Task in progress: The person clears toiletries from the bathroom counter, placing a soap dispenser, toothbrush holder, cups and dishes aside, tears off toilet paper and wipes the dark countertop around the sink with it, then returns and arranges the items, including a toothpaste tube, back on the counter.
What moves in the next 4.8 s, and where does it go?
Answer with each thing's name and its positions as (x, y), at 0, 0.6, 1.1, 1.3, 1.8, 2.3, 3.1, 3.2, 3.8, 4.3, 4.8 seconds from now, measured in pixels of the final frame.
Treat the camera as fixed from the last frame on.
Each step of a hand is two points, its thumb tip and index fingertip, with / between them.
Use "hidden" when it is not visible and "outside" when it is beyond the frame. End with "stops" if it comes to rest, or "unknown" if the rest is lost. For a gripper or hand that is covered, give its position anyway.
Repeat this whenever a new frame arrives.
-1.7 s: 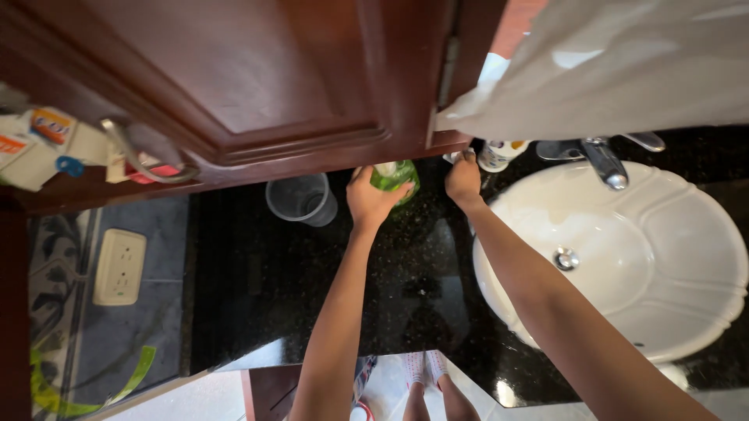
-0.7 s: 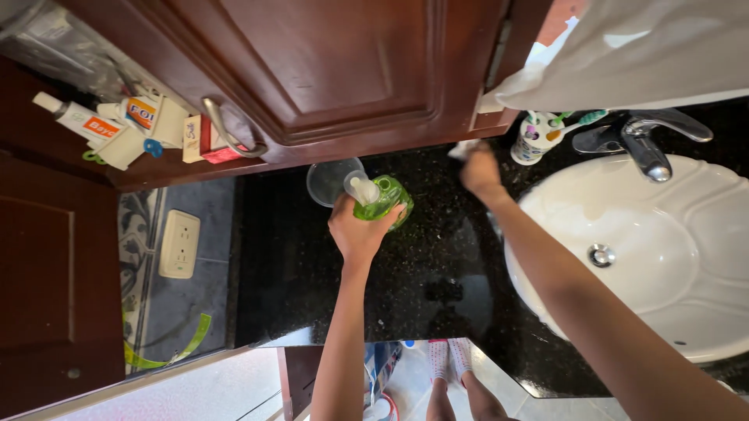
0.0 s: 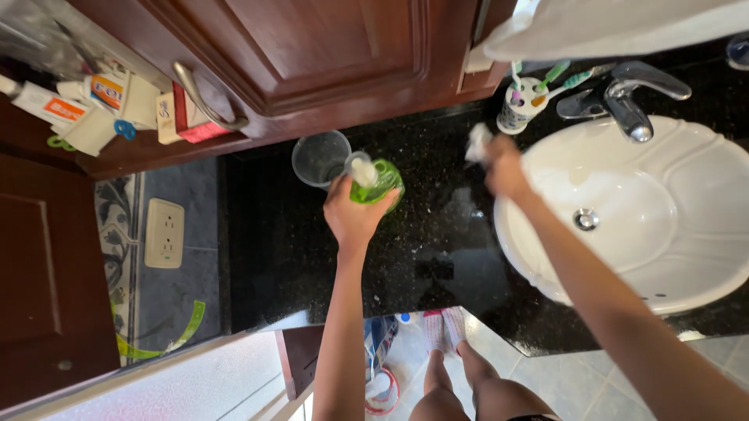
green soap pump bottle: (377, 182) (382, 190) (361, 211) stops
white wad of toilet paper: (477, 143) (393, 270) (398, 303) (420, 265) (428, 248) (411, 200) (428, 314) (422, 283) (421, 302) (430, 337) (451, 304)
left hand: (392, 195)/(359, 178) (402, 190)/(371, 169) (400, 206)/(341, 164) (374, 234)/(373, 228) (413, 268)/(421, 253) (362, 293)/(368, 274) (331, 276)/(336, 263) (331, 280)/(337, 267) (361, 272)/(368, 263) (403, 285)/(413, 276) (448, 330)/(447, 293)
right hand: (489, 158)/(484, 148) (403, 281)/(388, 277) (414, 315)/(405, 322) (427, 275)/(421, 259) (419, 259)/(417, 254) (420, 200)/(423, 200) (429, 308)/(429, 315) (433, 278)/(431, 284) (425, 304)/(423, 303) (429, 338)/(424, 328) (458, 308)/(455, 293)

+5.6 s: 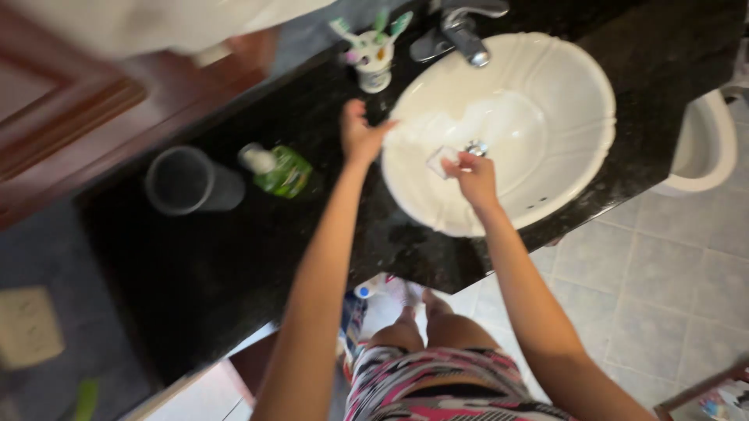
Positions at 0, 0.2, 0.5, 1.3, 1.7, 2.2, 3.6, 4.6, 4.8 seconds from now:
white wad of toilet paper: (444, 161) (434, 160) (435, 127) hidden hidden hidden hidden hidden (396, 185)
white toothbrush holder with toothbrushes: (372, 61) (372, 61) (368, 80) (373, 84) (361, 89) (361, 89) (354, 113) (365, 115) (365, 115)
left hand: (394, 121)/(363, 103) (384, 86)/(332, 61) (384, 92)/(353, 76) (377, 77)/(332, 83) (366, 95)/(326, 82) (377, 95)/(315, 81) (382, 101)/(337, 107) (391, 119)/(338, 97) (392, 116)/(344, 96)
right hand: (445, 166)/(451, 158) (433, 161)/(437, 156) (432, 131)/(440, 119) (363, 104)/(362, 97) (399, 75)/(397, 71) (421, 76)/(416, 75) (369, 137)/(360, 132) (395, 140)/(388, 143) (411, 180)/(397, 194)

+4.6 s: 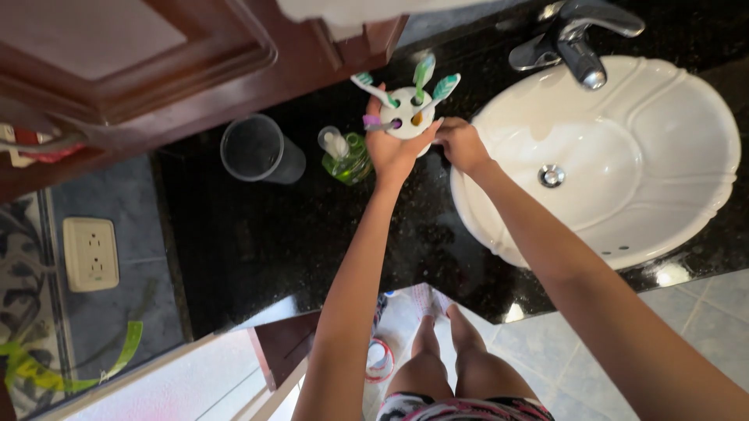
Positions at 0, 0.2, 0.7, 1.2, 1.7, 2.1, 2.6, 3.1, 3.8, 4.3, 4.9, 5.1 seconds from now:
white wad of toilet paper: hidden (429, 193) (427, 192) (491, 279) (455, 247) (539, 290) (450, 273) (677, 360) outside outside outside outside
white toothbrush holder with toothbrushes: (407, 115) (409, 113) (415, 127) (422, 138) (439, 135) (439, 135) (439, 135) (439, 135) hidden hidden hidden hidden
left hand: (437, 122)/(382, 89) (438, 118)/(389, 88) (442, 135)/(400, 101) (446, 148)/(403, 108) (444, 177)/(381, 151) (426, 228)/(405, 216) (432, 226)/(414, 218) (591, 266)/(574, 253) outside outside outside outside
right hand: (437, 144)/(429, 145) (447, 190)/(428, 204) (440, 191)/(429, 198) (497, 282)/(494, 290) (461, 244)/(454, 248) (546, 282)/(543, 291) (443, 266)/(452, 268) (677, 357)/(681, 353) outside outside outside outside

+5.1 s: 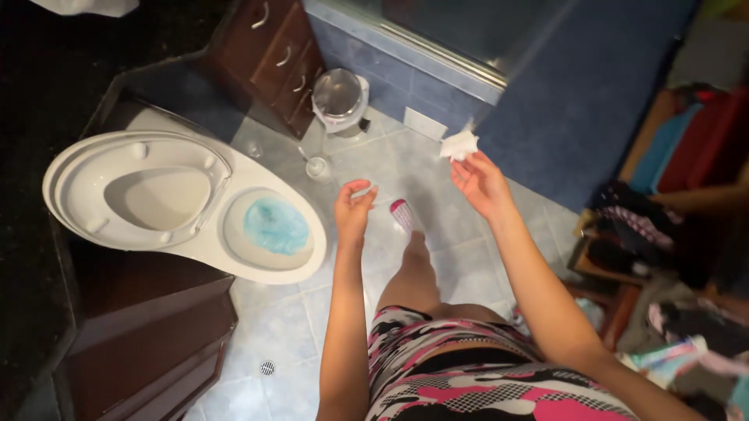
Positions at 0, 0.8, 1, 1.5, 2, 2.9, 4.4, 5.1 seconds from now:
white wad of toilet paper: (459, 145) (391, 47) (382, 45) (386, 34) (393, 68) hidden hidden hidden
left hand: (375, 188)/(367, 184) (332, 68)/(323, 67) (330, 69)/(324, 69) (319, 62)/(315, 66) (327, 65)/(323, 68) (303, 66)/(299, 70) outside outside
right hand: (465, 157)/(474, 153) (396, 49)/(402, 48) (386, 48)/(392, 46) (391, 37)/(395, 34) (394, 67)/(397, 65) (366, 59)/(364, 62) outside outside

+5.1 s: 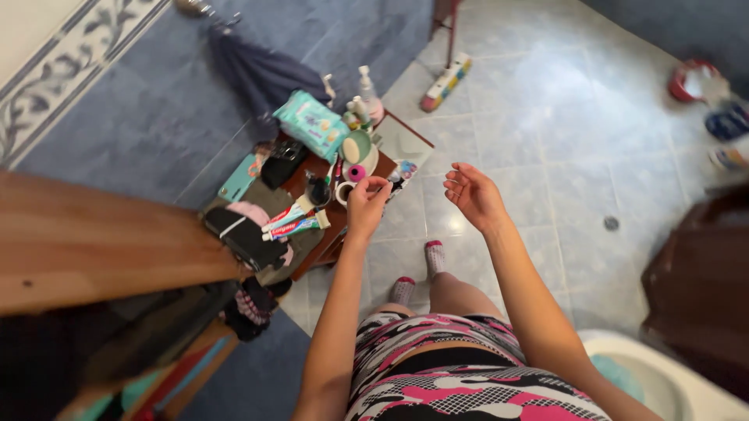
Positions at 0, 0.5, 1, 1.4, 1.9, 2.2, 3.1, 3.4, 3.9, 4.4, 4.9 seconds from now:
white oval dish with pink brush: (359, 166) (359, 166) (359, 166) (414, 160) hidden hidden outside outside outside outside outside
green soap dish with soap bar: (356, 146) (356, 146) (356, 146) (356, 146) (414, 119) (416, 121) outside outside hidden hidden hidden
left hand: (390, 187)/(385, 184) (378, 190)/(373, 190) (408, 198)/(394, 183) (415, 192)/(399, 171) (430, 174)/(404, 135) (424, 171)/(408, 140) (735, 89)/(743, 16) outside outside outside outside
right hand: (462, 168)/(453, 165) (441, 134)/(439, 134) (426, 171)/(426, 168) (427, 176)/(423, 163) (422, 166)/(418, 154) (425, 167)/(421, 156) (705, 105)/(696, 94) outside outside outside outside

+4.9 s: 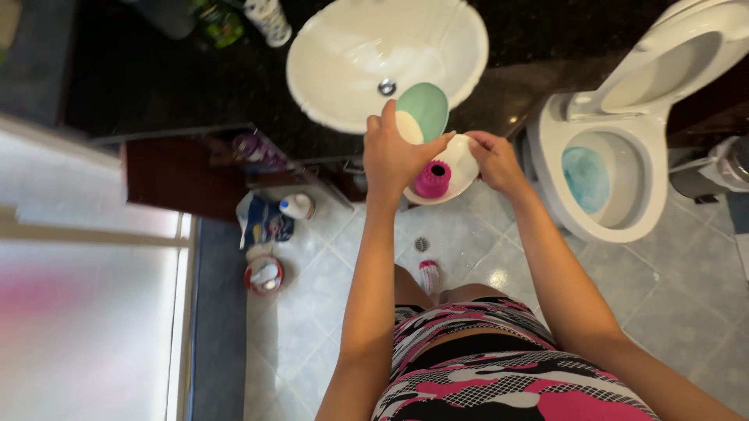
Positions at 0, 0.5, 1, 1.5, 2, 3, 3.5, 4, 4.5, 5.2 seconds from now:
white oval dish with pink brush: (442, 172) (413, 107) (428, 68) (458, 4) outside outside stops
green soap dish with soap bar: (420, 113) (400, 40) (387, 4) outside outside outside outside (504, 1) (487, 3) outside
left hand: (449, 140)/(393, 103) (424, 77)/(388, 38) (408, 50)/(378, 4) (430, 14)/outside outside outside (465, 6)/outside (408, 84)/(400, 75) (405, 69)/(398, 66) (403, 72)/(397, 69)
right hand: (469, 143)/(460, 140) (461, 117)/(454, 113) (486, 98)/(481, 94) (506, 48)/(500, 48) outside outside outside outside outside outside

